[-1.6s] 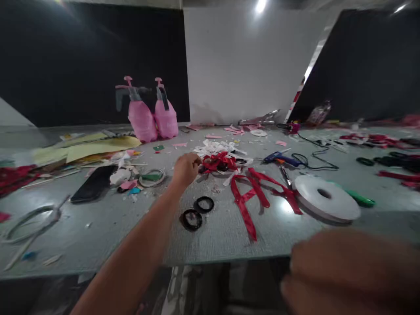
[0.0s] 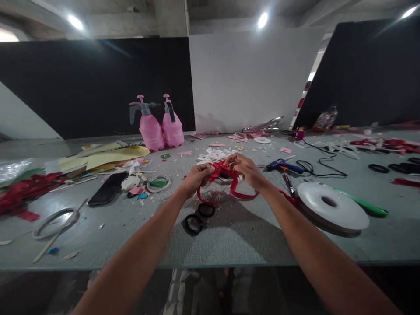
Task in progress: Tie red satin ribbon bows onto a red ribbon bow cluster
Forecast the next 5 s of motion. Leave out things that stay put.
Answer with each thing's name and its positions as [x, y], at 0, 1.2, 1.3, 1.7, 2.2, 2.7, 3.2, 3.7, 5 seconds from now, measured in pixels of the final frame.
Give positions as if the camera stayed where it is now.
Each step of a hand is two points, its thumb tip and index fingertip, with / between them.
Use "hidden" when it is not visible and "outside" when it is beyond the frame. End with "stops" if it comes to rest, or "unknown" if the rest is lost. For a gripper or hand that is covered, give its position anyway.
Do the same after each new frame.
red satin ribbon strip: [224, 177] [219, 177] [219, 172] [229, 155] [218, 171] [223, 159] [227, 153] [229, 170] [211, 156]
left hand: [215, 168]/[210, 175] [220, 169]/[217, 175] [217, 168]/[214, 174] [207, 159]/[205, 166] [210, 164]/[213, 161] [207, 161]/[204, 167] [176, 151]/[174, 154] [220, 169]/[226, 171] [173, 153]/[173, 154]
right hand: [232, 166]/[226, 165] [219, 169]/[223, 174] [225, 164]/[229, 170] [253, 147]/[260, 157] [225, 166]/[227, 172] [240, 156]/[244, 161] [253, 150]/[260, 155] [238, 159]/[241, 164] [239, 156]/[242, 162]

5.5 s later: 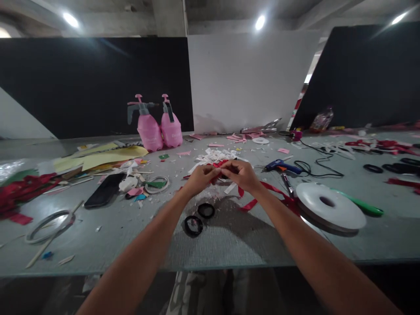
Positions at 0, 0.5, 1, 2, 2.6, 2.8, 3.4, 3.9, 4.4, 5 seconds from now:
red satin ribbon strip: [220, 171] [219, 158] [220, 156] [220, 179] [218, 177] [218, 182] [218, 181] [219, 179] stops
left hand: [222, 169]/[217, 178] [203, 158]/[199, 168] [197, 154]/[193, 165] [218, 173]/[217, 177] [215, 171]/[216, 174] [216, 175]/[218, 175] [215, 173]/[217, 174] [216, 176]/[219, 177] [212, 174]/[215, 174] [211, 172]/[211, 170]
right hand: [222, 171]/[220, 170] [239, 156]/[240, 156] [253, 153]/[255, 152] [219, 168]/[219, 174] [221, 171]/[218, 170] [220, 175]/[218, 173] [221, 173]/[218, 172] [221, 174]/[221, 174] [241, 160]/[239, 160] [217, 172]/[217, 175]

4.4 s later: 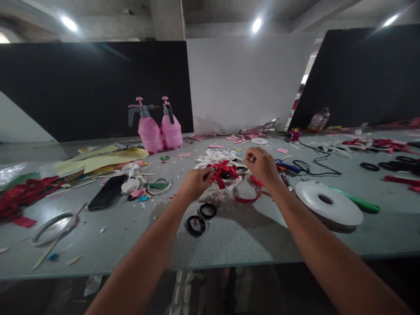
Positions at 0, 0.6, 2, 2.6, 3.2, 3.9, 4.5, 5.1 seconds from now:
red satin ribbon strip: [219, 179] [218, 178] [213, 178] [208, 182] [213, 178] [217, 173] [219, 180] [218, 179]
left hand: [213, 174]/[215, 175] [212, 173]/[211, 171] [212, 166]/[212, 172] [177, 151]/[179, 159] [216, 168]/[213, 178] [216, 171]/[214, 175] [216, 175]/[217, 177] [217, 178]/[219, 178]
right hand: [240, 161]/[238, 161] [217, 173]/[217, 176] [215, 175]/[210, 173] [219, 172]/[215, 173] [219, 173]/[216, 173] [224, 169]/[220, 168] [221, 175]/[219, 177] [221, 178]/[219, 179]

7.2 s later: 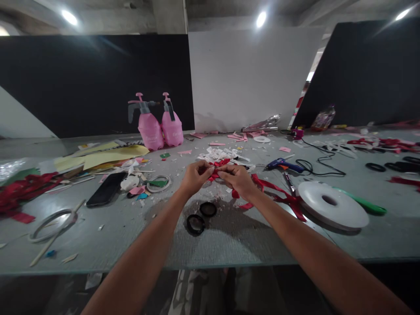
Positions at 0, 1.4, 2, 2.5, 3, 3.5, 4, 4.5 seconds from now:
red satin ribbon strip: [215, 175] [213, 179] [213, 180] [213, 180] [210, 178] [207, 180] [214, 173] [222, 170]
left hand: [214, 169]/[212, 172] [213, 175]/[214, 175] [212, 174]/[215, 173] [215, 173]/[214, 174] [203, 162]/[205, 167] [198, 161]/[194, 157] [213, 164]/[206, 175] [216, 154]/[209, 162]
right hand: [218, 172]/[215, 173] [218, 178]/[214, 179] [217, 175]/[214, 178] [217, 176]/[214, 179] [216, 176]/[212, 177] [218, 174]/[215, 175] [220, 170]/[220, 175] [233, 153]/[227, 157]

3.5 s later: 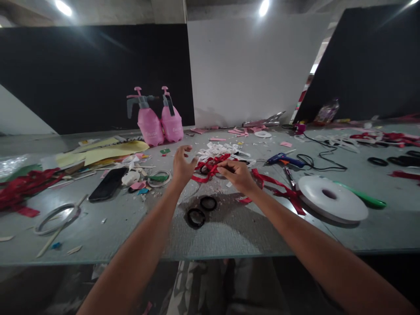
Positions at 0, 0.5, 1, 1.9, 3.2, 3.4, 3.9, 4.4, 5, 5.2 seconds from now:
red satin ribbon strip: [207, 175] [214, 167] [222, 165] [222, 150] [205, 155] [208, 152] [223, 154] [229, 155] stops
left hand: [198, 156]/[194, 152] [213, 159]/[206, 170] [216, 149]/[209, 157] [199, 141]/[205, 149] unknown
right hand: [218, 169]/[215, 170] [220, 164]/[220, 169] [233, 148]/[227, 152] [250, 138]/[248, 147] [216, 155]/[222, 168] [221, 145]/[229, 159] [213, 156]/[223, 162] [222, 157]/[229, 162] [221, 160]/[225, 164] [223, 157]/[228, 163]

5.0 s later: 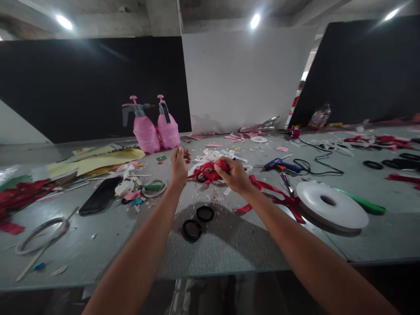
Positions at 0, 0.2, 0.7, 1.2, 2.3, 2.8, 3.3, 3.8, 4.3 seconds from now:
red satin ribbon strip: [223, 165] [224, 163] [225, 164] [225, 164] [216, 147] [212, 162] [224, 158] [222, 157] [221, 161]
left hand: [183, 147]/[185, 155] [183, 147]/[183, 151] [187, 148]/[186, 157] [193, 150]/[191, 148] [213, 139]/[210, 144] [212, 147]/[210, 157] [219, 150]/[218, 157] [213, 156]/[204, 166] [202, 147]/[203, 165]
right hand: [216, 168]/[221, 173] [218, 165]/[224, 171] [218, 165]/[225, 172] [218, 165]/[225, 171] [218, 151]/[210, 150] [217, 147]/[220, 157] [224, 148]/[224, 157] [239, 145]/[237, 153] [245, 145]/[240, 155]

